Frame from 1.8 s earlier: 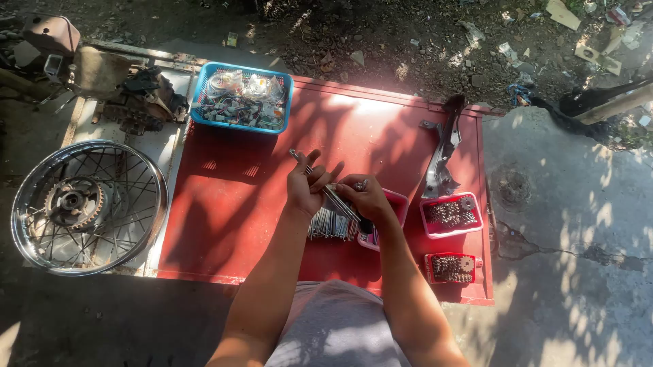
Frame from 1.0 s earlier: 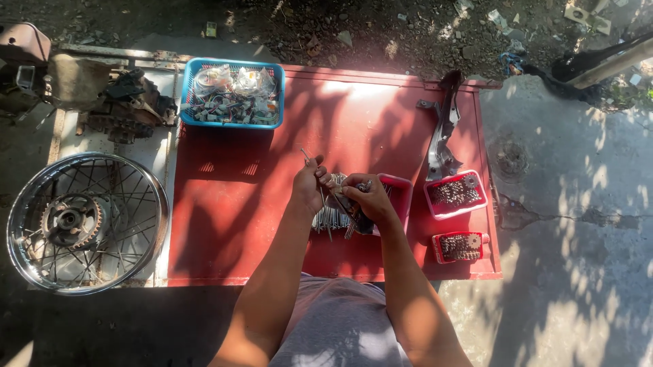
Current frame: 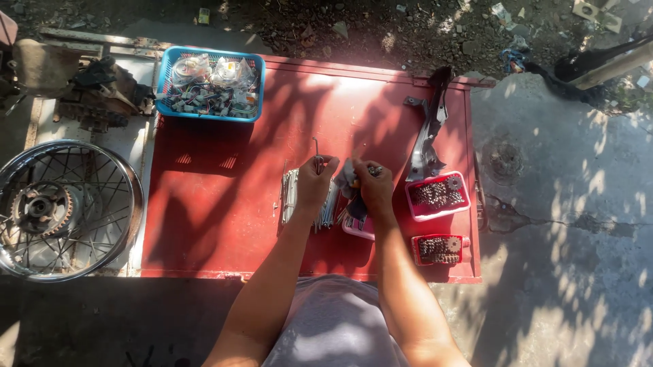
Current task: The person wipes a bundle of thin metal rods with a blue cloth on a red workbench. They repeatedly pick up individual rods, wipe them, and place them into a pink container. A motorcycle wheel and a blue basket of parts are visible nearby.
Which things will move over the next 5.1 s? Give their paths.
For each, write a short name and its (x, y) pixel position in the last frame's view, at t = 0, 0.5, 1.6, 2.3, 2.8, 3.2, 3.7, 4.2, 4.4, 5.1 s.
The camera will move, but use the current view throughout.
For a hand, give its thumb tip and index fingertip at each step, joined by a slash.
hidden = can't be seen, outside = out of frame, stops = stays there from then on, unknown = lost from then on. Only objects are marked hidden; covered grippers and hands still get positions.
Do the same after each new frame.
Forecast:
blue cloth: (353, 192) (364, 187) (357, 202) (331, 191) (317, 207) (320, 202) (320, 198) (321, 208) (324, 211) (337, 165)
small bunch of metal spokes: (317, 168) (334, 170) (339, 195) (309, 194) (297, 194) (302, 191) (296, 183) hidden hidden hidden
thin metal spoke: (355, 187) (366, 181) (345, 209) hidden hidden (308, 196) (307, 192) (308, 200) (317, 196) (328, 180)
left hand: (336, 157)/(334, 162) (351, 165)/(349, 169) (364, 179)/(342, 184) (310, 170)/(313, 181) (299, 184)/(303, 199) (307, 189)/(303, 187) (297, 184)/(301, 182) (310, 168)/(312, 167) (324, 182)/(330, 188) (325, 167)/(334, 173)
right hand: (355, 161)/(354, 172) (373, 154)/(374, 162) (354, 159)/(349, 175) (328, 164)/(326, 166) (317, 185)/(315, 189) (313, 180)/(314, 184) (314, 176)/(313, 183) (317, 185)/(317, 193) (325, 182)/(325, 186) (333, 150)/(336, 161)

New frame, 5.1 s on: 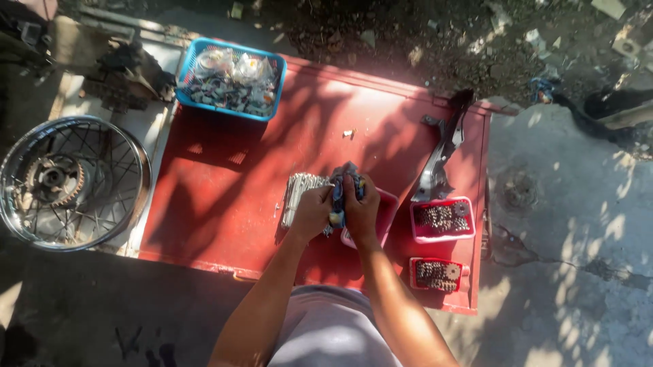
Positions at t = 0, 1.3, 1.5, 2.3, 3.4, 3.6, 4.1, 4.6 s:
blue cloth: (345, 192) (331, 196) (321, 196) (303, 220) (303, 229) (324, 213) (315, 207) (320, 201)
thin metal spoke: (334, 204) (316, 204) (307, 195) (317, 161) (290, 160) (295, 240) (300, 193) (301, 200)
left hand: (332, 190)/(341, 196) (300, 205)/(322, 211) (292, 196)/(307, 198) (293, 178)/(316, 155) (262, 154)/(302, 160) (309, 180)/(289, 230) (294, 159)/(301, 195) (305, 181)/(300, 220)
right hand: (342, 176)/(344, 187) (340, 167)/(333, 191) (322, 173)/(318, 192) (311, 186)/(307, 204) (304, 194)/(298, 208) (331, 183)/(325, 197) (325, 175)/(317, 193) (330, 173)/(321, 192)

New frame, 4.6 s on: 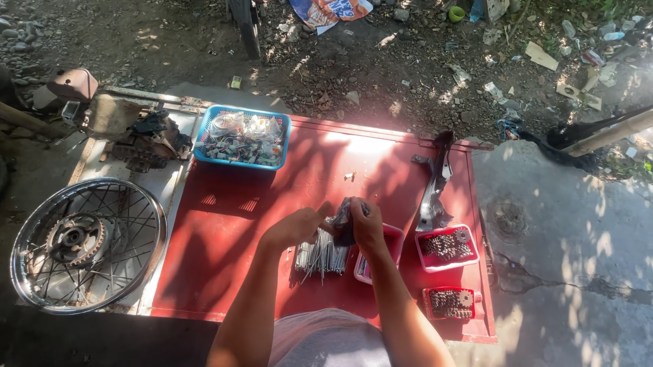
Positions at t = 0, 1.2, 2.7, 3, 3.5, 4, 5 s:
blue cloth: (345, 221) (340, 240) (385, 193) (378, 194) (386, 191) (427, 191) (413, 196)
thin metal spoke: (329, 221) (324, 223) (362, 200) (360, 200) (370, 195) (387, 196) (375, 190)
left hand: (333, 201)/(328, 241) (324, 202)/(317, 236) (346, 203)/(349, 224) (357, 194)/(356, 220) (368, 199)/(370, 225) (359, 203)/(358, 229) (345, 204)/(353, 210)
right hand: (351, 196)/(345, 213) (341, 211)/(342, 226) (415, 167)/(400, 166) (410, 171)/(393, 173) (409, 176)/(400, 171) (456, 175)/(457, 163) (426, 174)/(430, 169)

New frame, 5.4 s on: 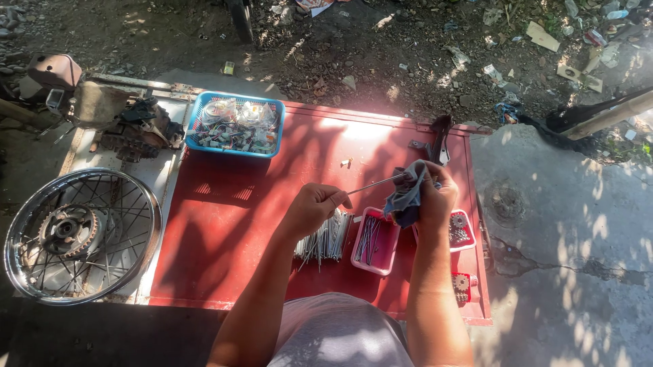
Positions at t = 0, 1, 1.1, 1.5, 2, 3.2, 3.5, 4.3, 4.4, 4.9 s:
blue cloth: (406, 194) (405, 184) (407, 176) (378, 191) (397, 189) (342, 256) (344, 244) (418, 197) (395, 193) (341, 236)
thin metal spoke: (372, 185) (359, 162) (362, 164) (361, 193) (378, 194) (319, 204) (319, 178) (280, 178) (313, 189) (329, 183)
left hand: (341, 193)/(352, 206) (329, 180)/(336, 196) (332, 182)/(339, 198) (351, 191)/(346, 215) (365, 194)/(357, 221) (318, 162)/(325, 176) (306, 160)/(320, 181) (260, 159)/(279, 174) (303, 162)/(318, 174) (327, 168)/(345, 181)
right hand: (419, 164)/(421, 162) (430, 166)/(428, 161) (434, 169)/(430, 157) (408, 161)/(401, 152) (432, 161)/(419, 164) (318, 226)/(327, 241) (332, 212)/(330, 214) (453, 179)/(438, 182) (416, 175)/(407, 175) (328, 196)/(329, 206)

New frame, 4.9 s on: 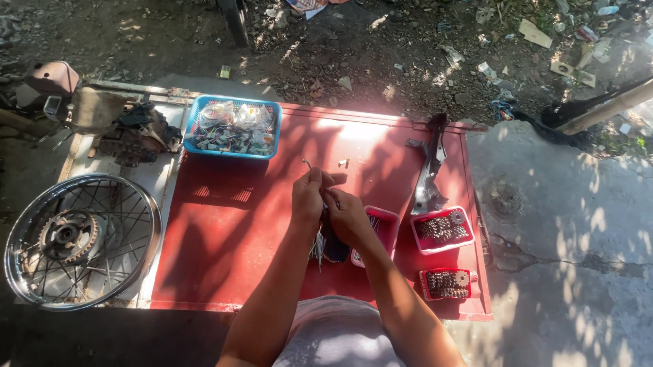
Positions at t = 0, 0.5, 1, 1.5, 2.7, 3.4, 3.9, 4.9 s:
blue cloth: (334, 234) (329, 251) (356, 189) (356, 223) (320, 219) (317, 220) (327, 239) (337, 251)
thin metal spoke: (320, 182) (298, 192) (348, 195) (351, 200) (309, 217) (311, 206) (312, 206) (321, 191)
left hand: (318, 167)/(336, 180) (270, 149)/(283, 162) (341, 187)/(343, 200) (349, 200)/(333, 229) (304, 215)/(291, 237) (314, 211)/(315, 224) (310, 191)/(316, 188) (320, 192)/(325, 194)
right hand: (320, 195)/(321, 205) (314, 214)/(314, 225) (361, 172)/(359, 165) (367, 186)/(362, 204) (327, 197)/(331, 193) (327, 192)/(330, 208) (327, 214)/(322, 211) (331, 227)/(335, 242)

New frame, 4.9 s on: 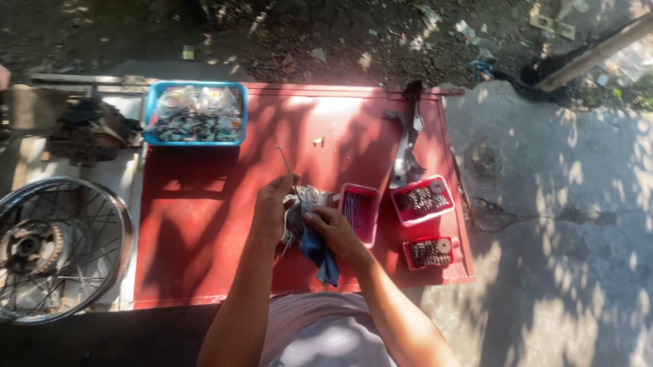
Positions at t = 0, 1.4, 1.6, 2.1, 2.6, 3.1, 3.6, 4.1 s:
blue cloth: (312, 240) (355, 243) (354, 248) (340, 253) (321, 252) (301, 243) (305, 239) (334, 207)
thin metal spoke: (291, 177) (349, 215) (346, 215) (331, 221) hidden hidden hidden hidden
thin metal spoke: hidden hidden hidden hidden hidden (291, 218) (297, 210) (311, 203)
left hand: (290, 177)/(297, 177) (350, 222)/(348, 220) (348, 221)/(344, 219) (332, 230)/(326, 230) (301, 234)/(302, 232) (293, 218)/(292, 217) (294, 210)/(298, 207) (295, 205)/(307, 213)
right hand: (304, 216)/(310, 231) (346, 226)/(344, 226) (343, 222)/(343, 228) (328, 228)/(326, 231) (320, 228)/(321, 232) (291, 218)/(292, 215) (299, 211)/(301, 217) (340, 181)/(339, 179)

